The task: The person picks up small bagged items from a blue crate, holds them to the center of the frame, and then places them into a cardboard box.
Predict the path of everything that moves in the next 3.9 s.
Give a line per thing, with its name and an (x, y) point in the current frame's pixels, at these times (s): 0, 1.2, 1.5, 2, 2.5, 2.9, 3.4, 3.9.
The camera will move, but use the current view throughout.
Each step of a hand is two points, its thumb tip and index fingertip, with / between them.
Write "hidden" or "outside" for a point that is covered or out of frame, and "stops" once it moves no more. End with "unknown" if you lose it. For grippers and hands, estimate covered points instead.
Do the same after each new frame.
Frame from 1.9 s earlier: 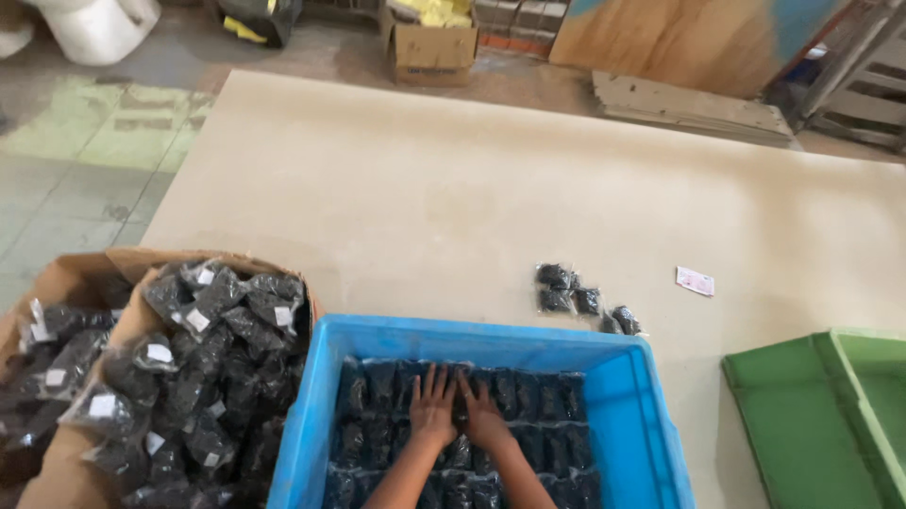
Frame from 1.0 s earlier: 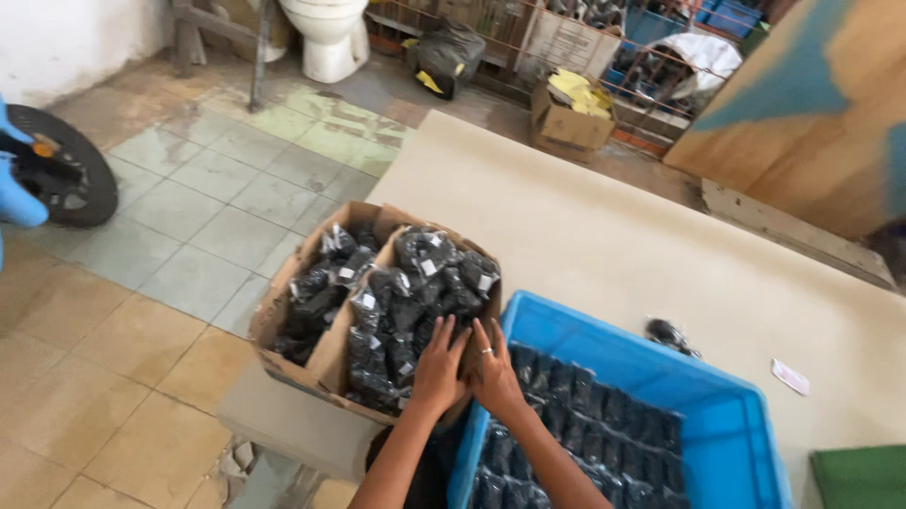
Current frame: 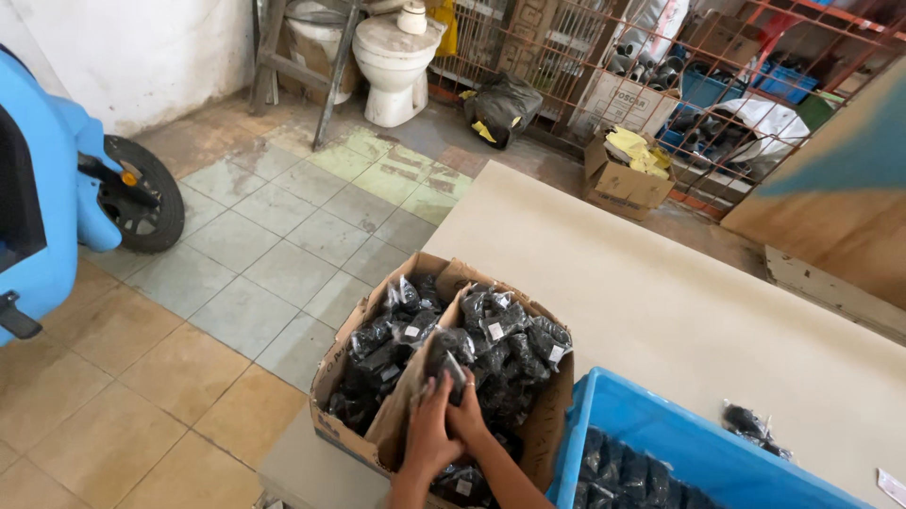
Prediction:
small clear bag of black parts: (447, 375) outside outside outside outside outside outside outside
left hand: (467, 444)/(447, 372) outside outside outside outside outside outside outside
right hand: (440, 401)/(456, 367) outside outside outside outside outside outside outside

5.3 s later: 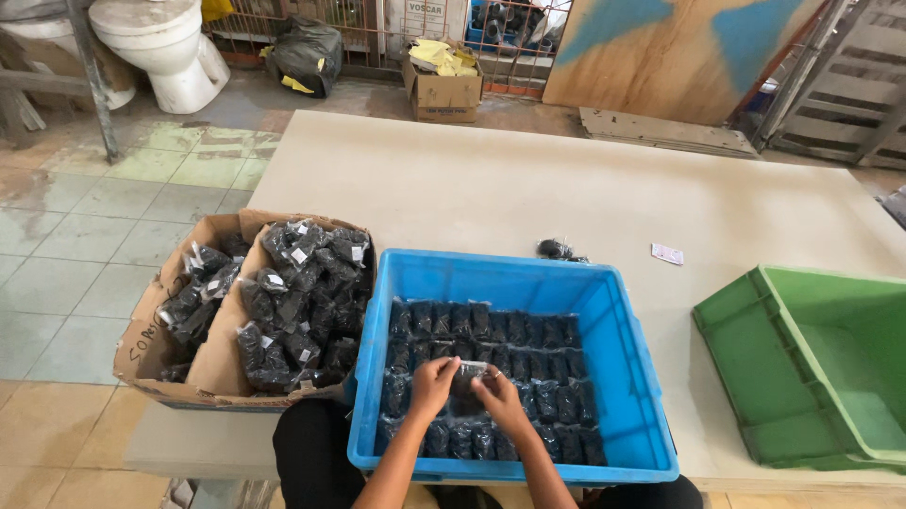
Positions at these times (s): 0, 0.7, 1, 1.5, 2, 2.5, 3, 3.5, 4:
small clear bag of black parts: (469, 385) (479, 381) (468, 375) (496, 360) (506, 324) stops
left hand: (459, 357)/(453, 379) (484, 401)/(475, 387) (473, 398)/(470, 397) (493, 391)/(498, 379) (501, 341)/(498, 323) (499, 335)/(503, 306) (464, 391)/(463, 377) (336, 330)/(333, 296) (259, 357)/(235, 317)
right hand: (475, 379)/(470, 368) (498, 365)/(492, 378) (486, 379)/(492, 360) (492, 392)/(503, 347) (502, 338)/(512, 306) (501, 340)/(506, 312) (474, 378)/(466, 348) (327, 313)/(320, 274) (252, 346)/(246, 305)

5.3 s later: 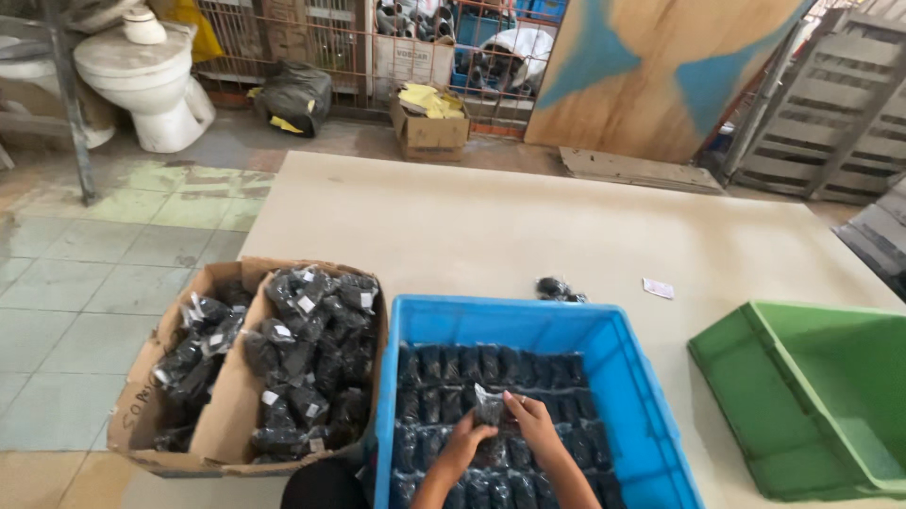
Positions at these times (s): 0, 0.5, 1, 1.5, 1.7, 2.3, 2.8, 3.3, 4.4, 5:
small clear bag of black parts: (488, 407) (493, 422) (479, 418) (484, 408) (477, 412) (482, 417) (496, 433) (492, 446) (486, 415) (462, 400)
left hand: (494, 425)/(498, 411) (499, 430)/(492, 418) (480, 410)/(470, 403) (479, 398)/(463, 396) (463, 400)/(463, 402) (477, 405)/(467, 400) (509, 444)/(498, 431) (489, 429)/(487, 428) (501, 429)/(497, 427) (474, 397)/(465, 389)
right hand: (505, 393)/(506, 411) (510, 411)/(502, 419) (503, 450)/(504, 464) (489, 448)/(489, 461) (491, 451)/(485, 466) (507, 446)/(503, 455) (509, 423)/(496, 420) (503, 430)/(497, 441) (504, 448)/(502, 441) (488, 433)/(490, 413)

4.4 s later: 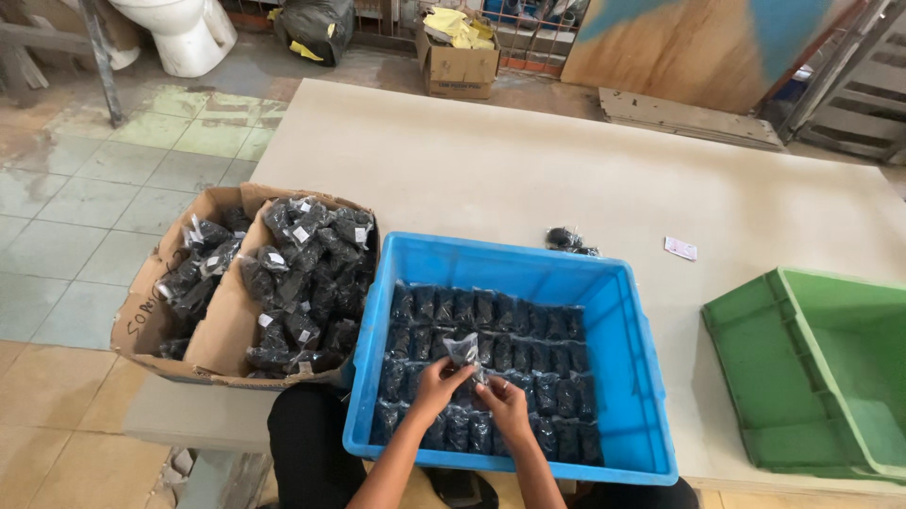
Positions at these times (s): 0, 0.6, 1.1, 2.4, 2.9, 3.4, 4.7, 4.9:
small clear bag of black parts: (463, 355) (439, 338) (448, 349) (464, 369) (533, 316) (524, 312) stops
left hand: (473, 369)/(471, 366) (450, 336)/(445, 328) (447, 339)/(446, 337) (463, 344)/(467, 356) (544, 321)/(535, 310) (508, 330)/(515, 303) (477, 377)/(488, 336) (463, 373)/(463, 319)
right hand: (478, 387)/(478, 381) (459, 371)/(464, 353) (451, 371)/(459, 362) (464, 401)/(462, 353) (534, 339)/(535, 303) (531, 328)/(526, 295) (497, 349)/(507, 305) (462, 340)/(466, 302)

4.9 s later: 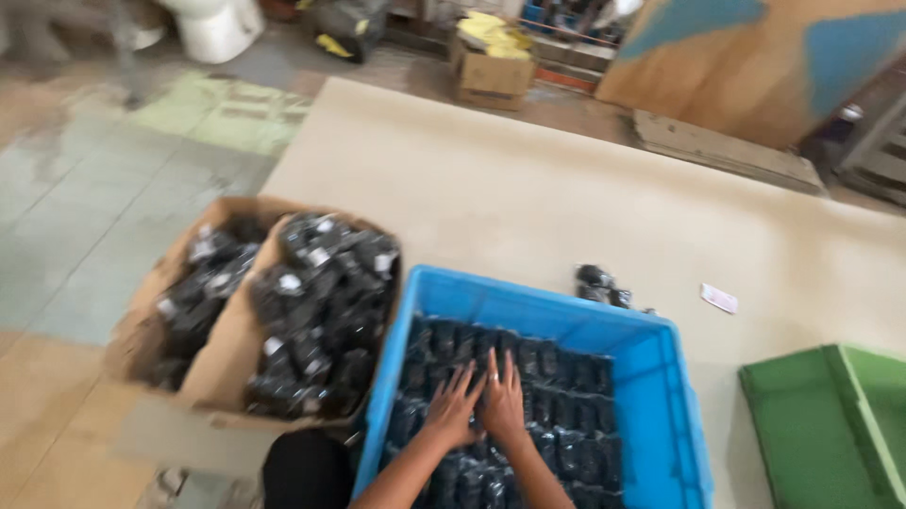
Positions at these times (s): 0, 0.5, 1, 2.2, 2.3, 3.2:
small clear bag of black parts: hidden hidden (262, 361) (488, 441) (498, 455) (491, 459)
left hand: (481, 438)/(486, 375) (304, 376)/(290, 311) (270, 399)/(262, 346) (481, 437)/(479, 426) (487, 433)/(496, 435) (490, 431)/(491, 424)
right hand: (481, 395)/(489, 354) (301, 357)/(297, 290) (285, 371)/(301, 319) (519, 427)/(508, 397) (524, 432)/(516, 414) (507, 432)/(504, 432)

